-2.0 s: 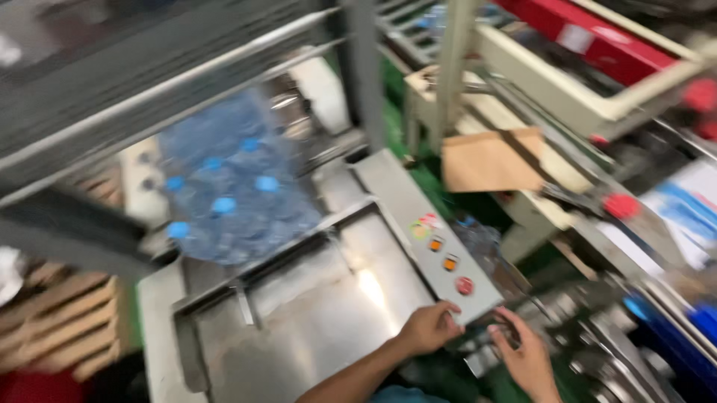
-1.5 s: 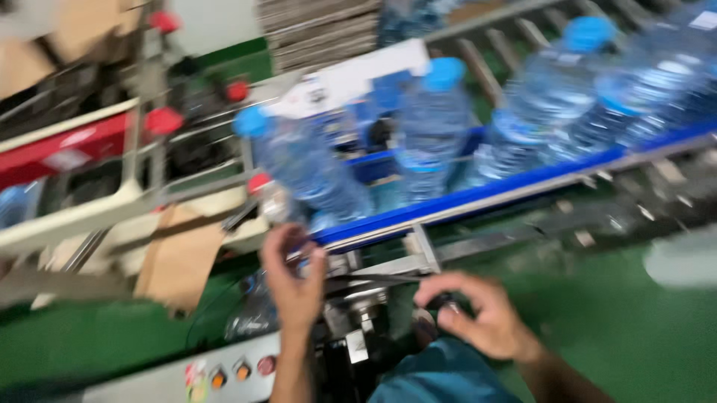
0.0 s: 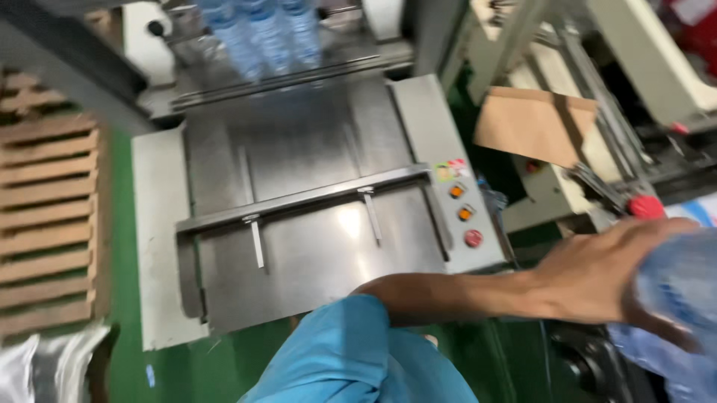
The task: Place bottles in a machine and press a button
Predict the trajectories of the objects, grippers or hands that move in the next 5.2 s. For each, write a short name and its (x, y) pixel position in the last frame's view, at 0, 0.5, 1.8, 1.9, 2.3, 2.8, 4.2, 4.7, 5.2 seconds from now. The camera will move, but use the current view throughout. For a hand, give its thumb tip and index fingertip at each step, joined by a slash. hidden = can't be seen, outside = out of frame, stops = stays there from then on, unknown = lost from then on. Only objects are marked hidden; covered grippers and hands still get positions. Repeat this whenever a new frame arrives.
bunch of three blue-capped water bottles: (686, 308) (388, 158) (310, 114) stops
left hand: (669, 345)/(695, 229) (348, 193)/(304, 159) (372, 269)/(369, 250) (407, 287)/(406, 267) (519, 300)/(526, 281) outside outside outside outside

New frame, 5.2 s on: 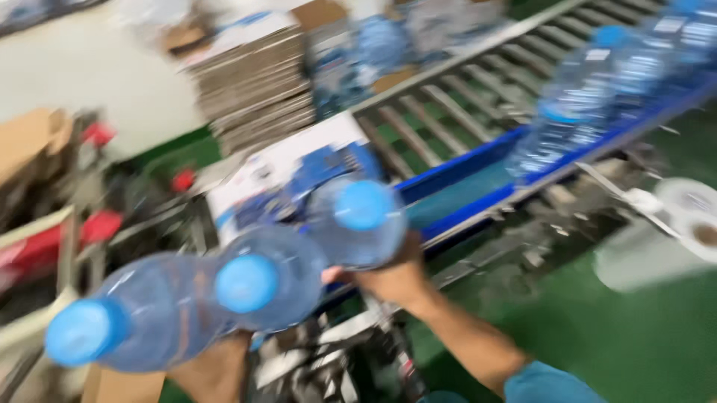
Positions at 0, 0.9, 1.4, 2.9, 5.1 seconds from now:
bunch of three blue-capped water bottles: (264, 279) outside outside hidden outside
bunch of three blue-capped water bottles: (633, 73) (633, 73) (633, 73) (633, 73) outside
left hand: (248, 303)/(198, 284) outside outside outside outside
right hand: (331, 278)/(353, 245) outside outside outside (247, 330)/(205, 347)

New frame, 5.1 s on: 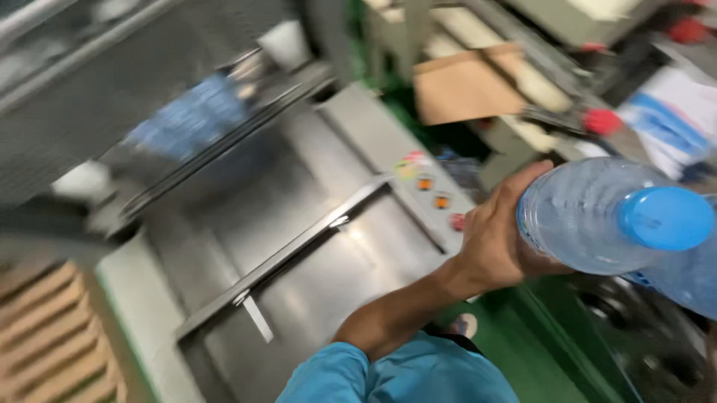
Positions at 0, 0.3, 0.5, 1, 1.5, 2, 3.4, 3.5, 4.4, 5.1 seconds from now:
bunch of three blue-capped water bottles: (661, 237) (398, 186) (288, 185) (238, 183) (231, 177) stops
bunch of three blue-capped water bottles: hidden hidden hidden hidden hidden hidden outside outside (386, 218) (245, 231)
left hand: (571, 276)/(540, 172) (370, 237)/(319, 191) (289, 232)/(239, 211) (245, 218)/(198, 214) (316, 261)/(293, 249) (534, 296)/(544, 272) outside outside (379, 243)/(323, 200) (277, 262)/(236, 261)
right hand: (672, 245)/(669, 216) (486, 175)/(476, 156) (341, 192)/(348, 149) (283, 194)/(302, 161) (376, 214)/(398, 182) (557, 336)/(591, 310) outside outside (495, 198)/(484, 176) (310, 243)/(324, 207)

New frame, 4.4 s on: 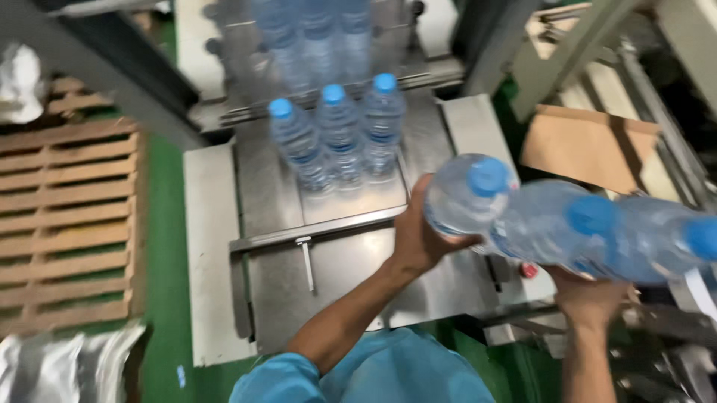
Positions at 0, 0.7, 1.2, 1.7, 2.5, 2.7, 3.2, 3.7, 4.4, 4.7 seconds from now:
bunch of three blue-capped water bottles: (555, 226) (353, 177) (371, 165) stops
left hand: (484, 247)/(439, 182) (342, 220)/(304, 202) (357, 277)/(348, 259) (457, 298)/(450, 268) outside outside outside outside outside outside
right hand: (616, 257)/(600, 231) (380, 217)/(404, 189) (517, 240)/(524, 235) (516, 279)/(533, 267) outside outside outside outside outside outside

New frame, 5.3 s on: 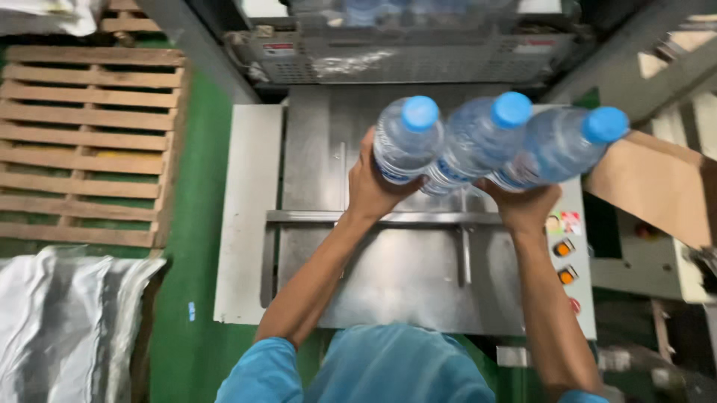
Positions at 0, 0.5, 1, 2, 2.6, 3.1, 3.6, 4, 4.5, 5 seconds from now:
bunch of three blue-capped water bottles: (473, 143) (412, 127) (409, 112) stops
bunch of three blue-capped water bottles: hidden hidden hidden outside outside outside outside (439, 174) (411, 183) (388, 170)
left hand: (427, 184)/(380, 129) (391, 154)/(342, 116) (384, 160)/(332, 128) outside outside outside (597, 312)/(572, 227) (402, 202)/(352, 165) (386, 213)/(352, 189) (412, 287)/(410, 271)
right hand: (478, 185)/(527, 163) (423, 157)/(464, 132) (464, 198)/(495, 170) outside outside outside (658, 342)/outside (449, 200)/(489, 180) (431, 210)/(465, 185) (542, 279)/(554, 272)

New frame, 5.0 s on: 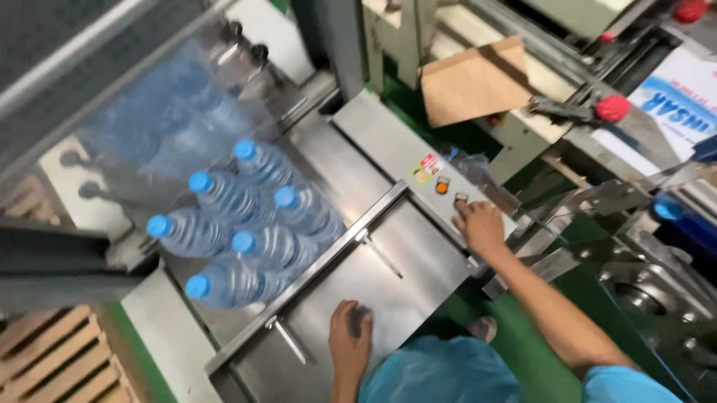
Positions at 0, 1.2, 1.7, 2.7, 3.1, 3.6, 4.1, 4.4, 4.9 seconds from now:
bunch of three blue-capped water bottles: hidden outside outside (549, 140) (285, 167) (256, 192) (239, 183) (239, 183) hidden
left hand: (367, 320)/(357, 307) outside outside (469, 189)/(421, 148) (275, 213)/(217, 212) (258, 221)/(203, 231) (311, 256)/(289, 247) (425, 219)/(409, 195) (715, 238)/outside
right hand: (457, 222)/(460, 210) outside outside (610, 168)/(612, 133) (329, 186)/(338, 140) (288, 200)/(299, 159) (424, 199)/(425, 177) (597, 281)/(607, 252) outside

